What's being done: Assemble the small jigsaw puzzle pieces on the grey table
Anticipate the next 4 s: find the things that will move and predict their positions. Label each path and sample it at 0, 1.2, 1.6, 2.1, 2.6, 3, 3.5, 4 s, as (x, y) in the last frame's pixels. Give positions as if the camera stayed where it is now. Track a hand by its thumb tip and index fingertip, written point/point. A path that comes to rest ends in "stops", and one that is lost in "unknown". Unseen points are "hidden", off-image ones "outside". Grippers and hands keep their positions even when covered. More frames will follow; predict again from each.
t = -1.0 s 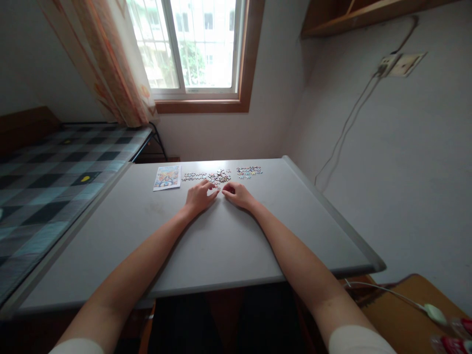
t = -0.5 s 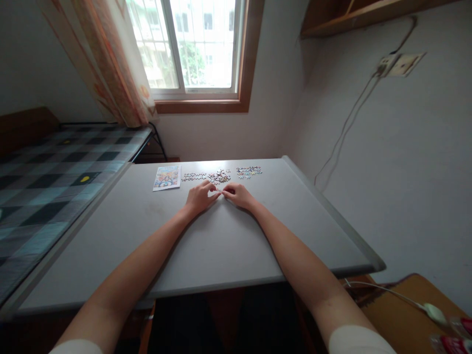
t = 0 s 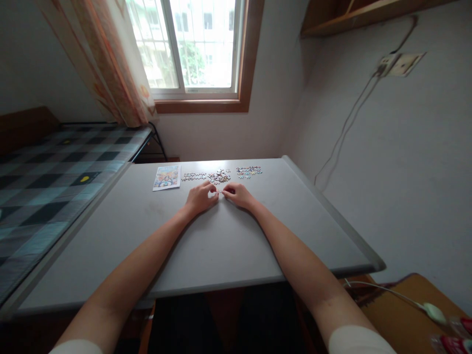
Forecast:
small jigsaw puzzle piece: (220, 192) (220, 192) (216, 189) (201, 185) hidden hidden hidden hidden
left hand: (217, 193)/(215, 194) (219, 194)/(220, 192) (215, 190)/(216, 189) (200, 186)/(203, 185) (211, 191)/(202, 193) (203, 192)/(193, 192) (191, 195)/(186, 188) (192, 192)/(187, 184)

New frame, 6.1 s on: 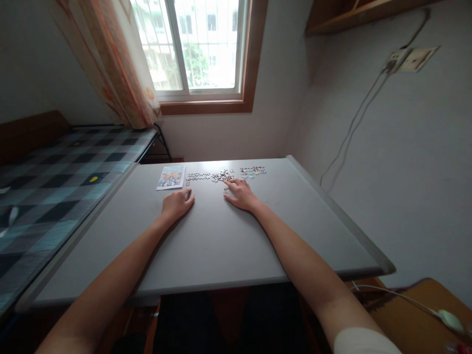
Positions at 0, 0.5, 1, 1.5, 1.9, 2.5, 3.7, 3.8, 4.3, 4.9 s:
small jigsaw puzzle piece: hidden (231, 186) (230, 189) (231, 189) (230, 189) (230, 190) (230, 191) (230, 189) (223, 187) (222, 191)
left hand: (193, 196)/(190, 191) (193, 196)/(190, 191) (193, 196)/(190, 191) (193, 196)/(190, 191) (193, 196)/(191, 191) (193, 196)/(191, 191) (194, 195)/(194, 192) (198, 196)/(199, 193) (221, 192)/(224, 186) (220, 193)/(220, 194)
right hand: (225, 196)/(223, 182) (232, 189)/(228, 187) (232, 189)/(233, 189) (231, 189)/(233, 189) (232, 190)/(233, 190) (232, 191)/(230, 191) (232, 191)/(231, 191) (232, 190)/(230, 190) (227, 189)/(222, 189) (226, 191)/(220, 191)

